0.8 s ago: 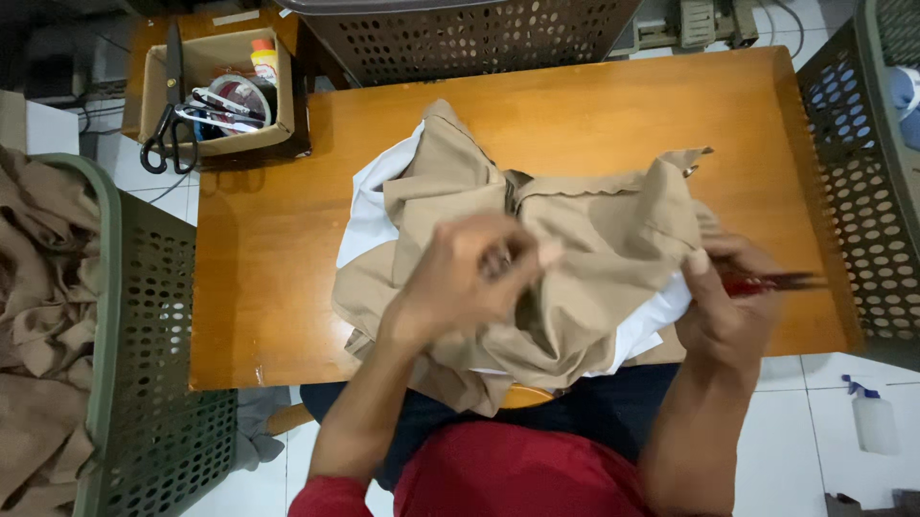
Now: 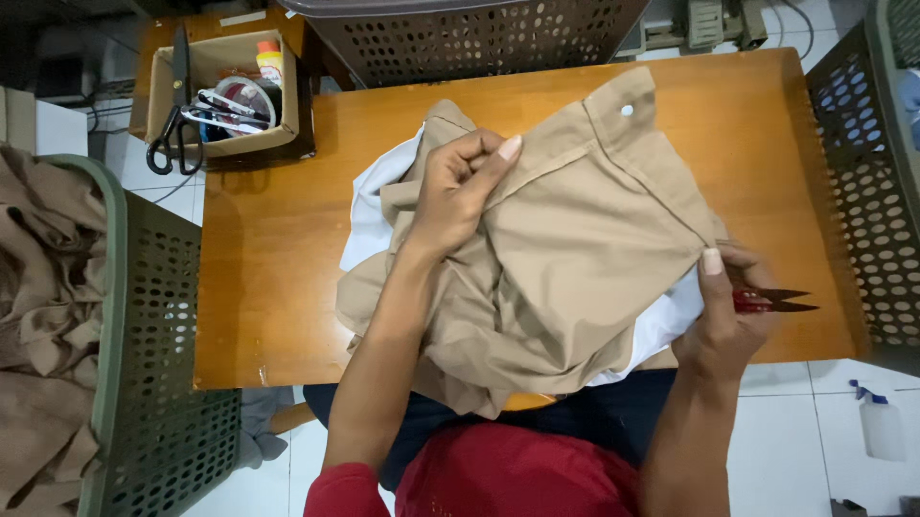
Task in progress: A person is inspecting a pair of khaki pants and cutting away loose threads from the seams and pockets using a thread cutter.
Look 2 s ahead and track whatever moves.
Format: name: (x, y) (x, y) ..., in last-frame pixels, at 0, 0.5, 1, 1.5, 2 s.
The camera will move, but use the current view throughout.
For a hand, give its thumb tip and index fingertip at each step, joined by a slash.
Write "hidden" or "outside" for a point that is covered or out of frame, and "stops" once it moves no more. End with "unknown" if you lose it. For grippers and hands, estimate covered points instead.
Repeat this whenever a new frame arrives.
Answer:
khaki pants: (539, 266) (531, 275) (527, 283) stops
red thread cutter: (765, 300) (723, 285) (673, 266) (659, 278) (671, 264)
left hand: (513, 145)/(507, 175) (528, 168)/(518, 197) (574, 218)/(561, 103) (556, 213)/(549, 189) (556, 223)/(556, 147)
right hand: (710, 257)/(713, 256) (639, 221)/(685, 173) (617, 230)/(631, 218) (603, 236)/(610, 217) (616, 220)/(608, 229)

